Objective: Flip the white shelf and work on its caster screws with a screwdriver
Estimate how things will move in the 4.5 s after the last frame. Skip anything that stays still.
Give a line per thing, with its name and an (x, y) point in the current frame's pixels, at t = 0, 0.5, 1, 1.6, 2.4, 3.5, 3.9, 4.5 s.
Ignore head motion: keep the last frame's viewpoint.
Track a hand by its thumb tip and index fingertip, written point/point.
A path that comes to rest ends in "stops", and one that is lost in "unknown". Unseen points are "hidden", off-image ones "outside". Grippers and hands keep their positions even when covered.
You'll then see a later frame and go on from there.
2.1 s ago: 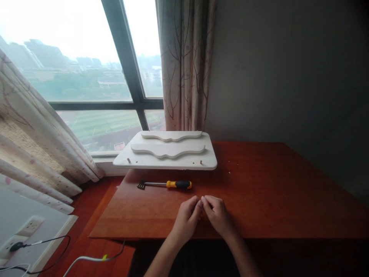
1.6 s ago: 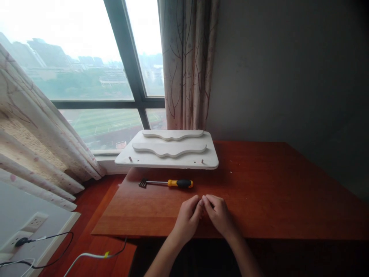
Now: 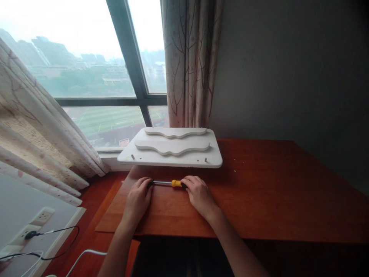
yellow and black screwdriver: (175, 183) (180, 187) (205, 206) (211, 209) stops
bunch of dark screws: hidden (154, 188) (175, 206) (188, 212) stops
white shelf board with casters: (172, 147) (172, 147) (172, 147) (172, 147) (172, 147) (185, 153) (193, 159) (204, 163)
left hand: (152, 185)/(153, 181) (156, 190)/(157, 182) (176, 209)/(179, 199) (189, 215)/(191, 205) (140, 159)/(135, 150) (145, 165)/(145, 165) (154, 174)/(154, 175) (166, 181)/(166, 180)
right hand: (188, 187)/(180, 183) (195, 192)/(185, 187) (224, 210)/(211, 205) (231, 216)/(218, 206) (213, 164)/(211, 162) (223, 167)/(222, 170) (238, 176)/(236, 177) (255, 184)/(252, 183)

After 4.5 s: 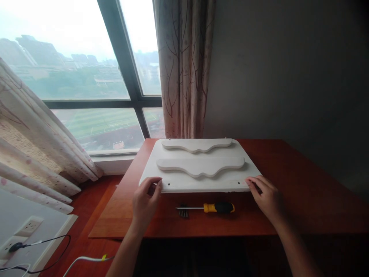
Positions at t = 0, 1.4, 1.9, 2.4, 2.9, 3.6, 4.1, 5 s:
white wavy rail: (197, 145) (199, 146) (200, 149) (200, 149) (200, 142) (199, 132) (199, 132) (199, 135)
left hand: (161, 183)/(161, 182) (168, 144)/(168, 142) (168, 152)/(167, 146) (169, 152)/(168, 146) (170, 145)/(168, 140) (174, 134)/(171, 133) (173, 134)/(171, 134) (172, 138)/(170, 135)
right hand: (248, 182)/(245, 181) (232, 143)/(230, 142) (234, 150)/(233, 145) (233, 153)/(232, 146) (231, 143)/(229, 141) (227, 134)/(227, 132) (227, 133)/(226, 134) (229, 136)/(229, 134)

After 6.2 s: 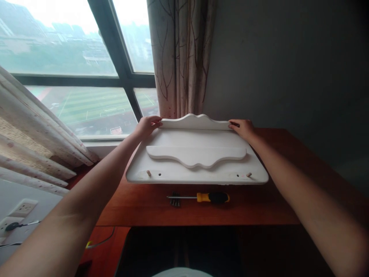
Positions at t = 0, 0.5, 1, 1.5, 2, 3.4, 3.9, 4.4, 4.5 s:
white wavy rail: (197, 156) (197, 156) (197, 156) (197, 156) (197, 156) (194, 138) (193, 131) (193, 137) (193, 140)
right hand: (229, 126)/(227, 122) (229, 126)/(227, 122) (232, 129)/(233, 120) (255, 155)/(253, 149) (247, 147)/(244, 144) (232, 142)/(230, 137) (231, 134)/(228, 131) (236, 141)/(232, 139) (238, 144)/(234, 142)

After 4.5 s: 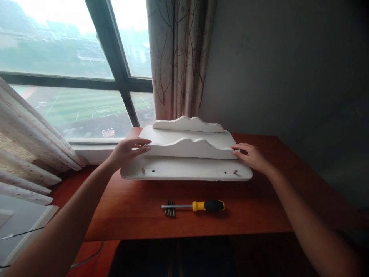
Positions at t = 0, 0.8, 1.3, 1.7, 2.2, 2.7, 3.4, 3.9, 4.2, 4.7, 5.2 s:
white wavy rail: (190, 148) (193, 158) (192, 158) (192, 162) (193, 168) stops
left hand: (150, 149)/(150, 143) (145, 157)/(146, 152) (144, 157)/(145, 152) (143, 161)/(143, 156) (141, 170)/(142, 162) (142, 170)/(143, 162) (141, 169)/(143, 162) (140, 170)/(142, 162) (141, 170)/(142, 163) (130, 152)/(132, 148) (138, 150)/(136, 145)
right hand: (233, 151)/(229, 149) (238, 160)/(234, 158) (236, 160)/(233, 159) (239, 163)/(235, 159) (241, 172)/(238, 167) (242, 171)/(237, 166) (242, 171)/(237, 165) (242, 172)/(238, 165) (243, 172)/(240, 166) (243, 171)/(242, 163) (245, 154)/(245, 151)

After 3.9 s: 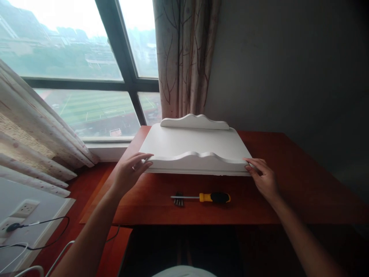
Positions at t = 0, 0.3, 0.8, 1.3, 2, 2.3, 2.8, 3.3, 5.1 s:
white wavy rail: (195, 122) (195, 122) (195, 122) (195, 122) (195, 122) (195, 122) (195, 122) (195, 122) (193, 178)
left hand: (150, 164)/(152, 156) (151, 164)/(151, 157) (141, 147)/(142, 144) (147, 146)/(145, 142) (147, 145)/(145, 143) (148, 145)/(146, 143) (148, 146)/(145, 144) (149, 142)/(152, 147) (143, 142)/(145, 134)
right hand: (246, 166)/(243, 160) (247, 166)/(244, 161) (247, 165)/(246, 157) (250, 150)/(249, 147) (243, 159)/(237, 161) (236, 144)/(232, 138) (231, 136)/(227, 126) (240, 147)/(239, 151) (248, 143)/(241, 139)

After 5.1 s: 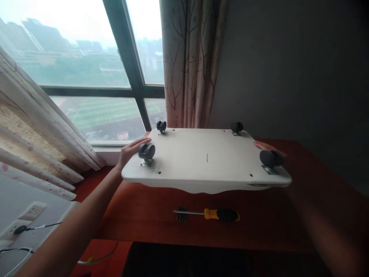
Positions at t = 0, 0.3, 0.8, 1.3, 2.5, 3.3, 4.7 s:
yellow and black screwdriver: (208, 214) (208, 214) (208, 214) (208, 214) (208, 214) (208, 214) (222, 211)
left hand: (147, 150)/(150, 142) (146, 149)/(151, 143) (145, 147)/(150, 142) (141, 156)/(142, 149) (130, 171)/(133, 162) (121, 181)/(127, 176) (174, 212)/(176, 204)

